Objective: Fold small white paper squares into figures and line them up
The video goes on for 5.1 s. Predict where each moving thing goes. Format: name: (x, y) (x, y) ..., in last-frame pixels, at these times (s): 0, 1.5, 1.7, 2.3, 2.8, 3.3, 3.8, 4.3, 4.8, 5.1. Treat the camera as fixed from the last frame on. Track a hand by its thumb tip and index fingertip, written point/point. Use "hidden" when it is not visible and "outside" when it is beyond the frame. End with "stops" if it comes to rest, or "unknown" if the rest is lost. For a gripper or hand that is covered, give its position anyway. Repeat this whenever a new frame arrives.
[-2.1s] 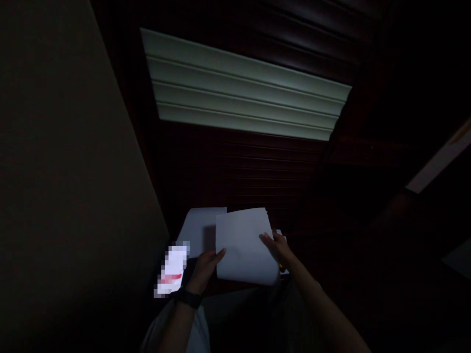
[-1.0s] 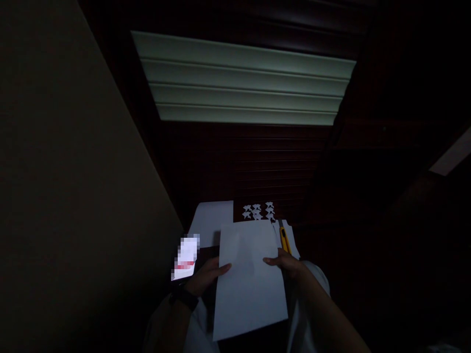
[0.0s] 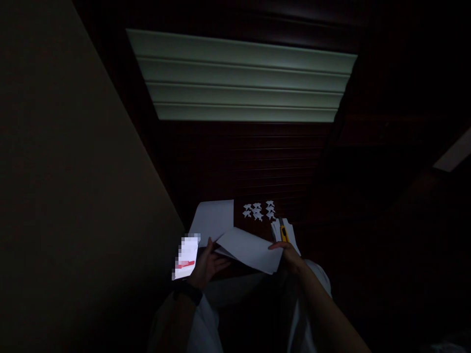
white paper sheet: (249, 249) (241, 269) (246, 278) (253, 272) (253, 273) stops
left hand: (218, 243)/(224, 240) (223, 248)/(219, 244) (232, 250)/(227, 244) (235, 246)/(231, 239) stops
right hand: (272, 250)/(270, 250) (266, 270)/(260, 243) (258, 267)/(254, 246) (258, 266)/(257, 246) (258, 271)/(256, 247) (258, 259)/(256, 248) stops

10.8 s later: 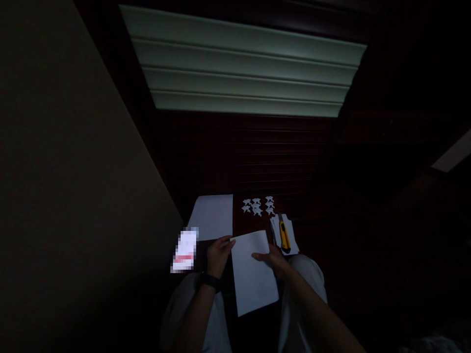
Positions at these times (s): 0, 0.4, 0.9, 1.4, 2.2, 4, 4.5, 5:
white paper sheet: (254, 273) (254, 273) (254, 273) (254, 273) (252, 273) (247, 250) (244, 216) (244, 219)
left hand: (234, 242)/(233, 238) (234, 242)/(233, 237) (234, 242)/(233, 238) (235, 242)/(233, 237) (234, 243)/(233, 238) (232, 238)/(232, 236) (234, 206)/(232, 202) (239, 203)/(240, 203)
right hand: (256, 256)/(254, 246) (257, 256)/(254, 246) (256, 256)/(254, 246) (256, 256)/(255, 246) (261, 237)/(260, 238) unknown

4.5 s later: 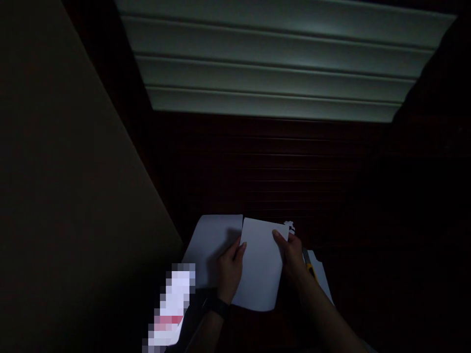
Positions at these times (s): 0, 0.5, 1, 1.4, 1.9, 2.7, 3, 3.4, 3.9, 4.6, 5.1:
white paper sheet: (261, 265) (260, 271) (270, 278) (270, 279) (269, 276) (266, 275) (265, 275) (268, 274) (270, 273) (271, 266) (271, 247)
left hand: (246, 247)/(244, 238) (253, 241)/(254, 238) (265, 248)/(267, 246) (264, 247)/(264, 247) (263, 246)/(263, 243) (262, 244)/(262, 243) (263, 245)/(264, 244) (263, 247)/(263, 235) (263, 249)/(265, 235) (263, 253)/(265, 239) (252, 259)/(261, 241)
right hand: (277, 233)/(274, 233) (277, 232)/(280, 219) (280, 248)/(282, 251) (282, 248)/(290, 257) (279, 240)/(269, 222) (273, 237)/(268, 232) (272, 235)/(270, 234) (275, 234)/(274, 235) (276, 234)/(274, 235) (278, 233)/(271, 230) (285, 226)/(281, 223)

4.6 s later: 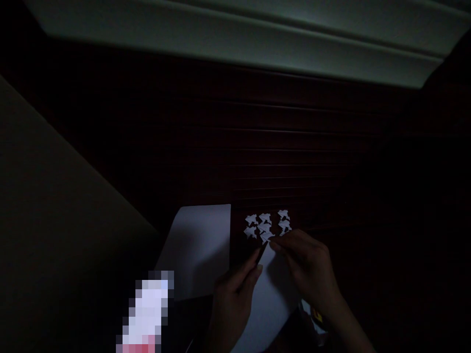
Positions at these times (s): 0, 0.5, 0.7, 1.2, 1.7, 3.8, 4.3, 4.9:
white paper sheet: (271, 296) (270, 266) (269, 269) (264, 272) (245, 248) (249, 262) (250, 261) (263, 271)
left hand: (258, 271)/(260, 251) (243, 278)/(255, 254) (237, 278)/(254, 254) (239, 267)/(249, 250) (219, 244)/(217, 237) (225, 246)/(226, 239) (229, 245)/(231, 237) (236, 256)/(240, 263)
right hand: (280, 247)/(269, 243) (290, 237)/(283, 232) (291, 234)/(286, 233) (285, 237)/(281, 235) (258, 247)/(276, 222) unknown

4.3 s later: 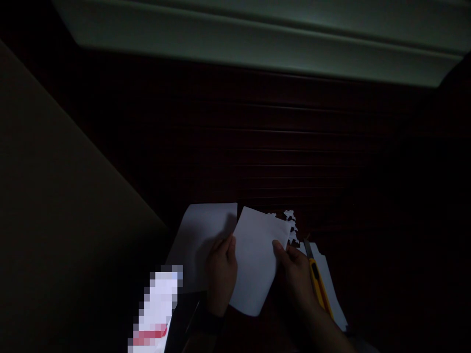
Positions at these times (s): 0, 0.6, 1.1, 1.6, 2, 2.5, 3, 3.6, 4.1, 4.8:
white paper sheet: (256, 259) (268, 268) (271, 271) (265, 263) (264, 259) (263, 260) (264, 265) (264, 266) (263, 267) (250, 261)
left hand: (236, 242)/(238, 235) (243, 253)/(247, 260) (247, 257)/(249, 268) (243, 248)/(243, 255) (239, 246)/(239, 254) (238, 246)/(237, 260) (238, 246)/(240, 258) (238, 251)/(242, 260) (239, 246)/(233, 264) (230, 239)/(242, 239)
right hand: (280, 246)/(274, 252) (289, 236)/(283, 236) (289, 235)/(284, 232) (287, 237)/(282, 245) (285, 242)/(285, 252) (286, 241)/(284, 250) (288, 241)/(291, 252) (288, 241)/(293, 254) (287, 242)/(287, 250) (275, 250)/(280, 265)

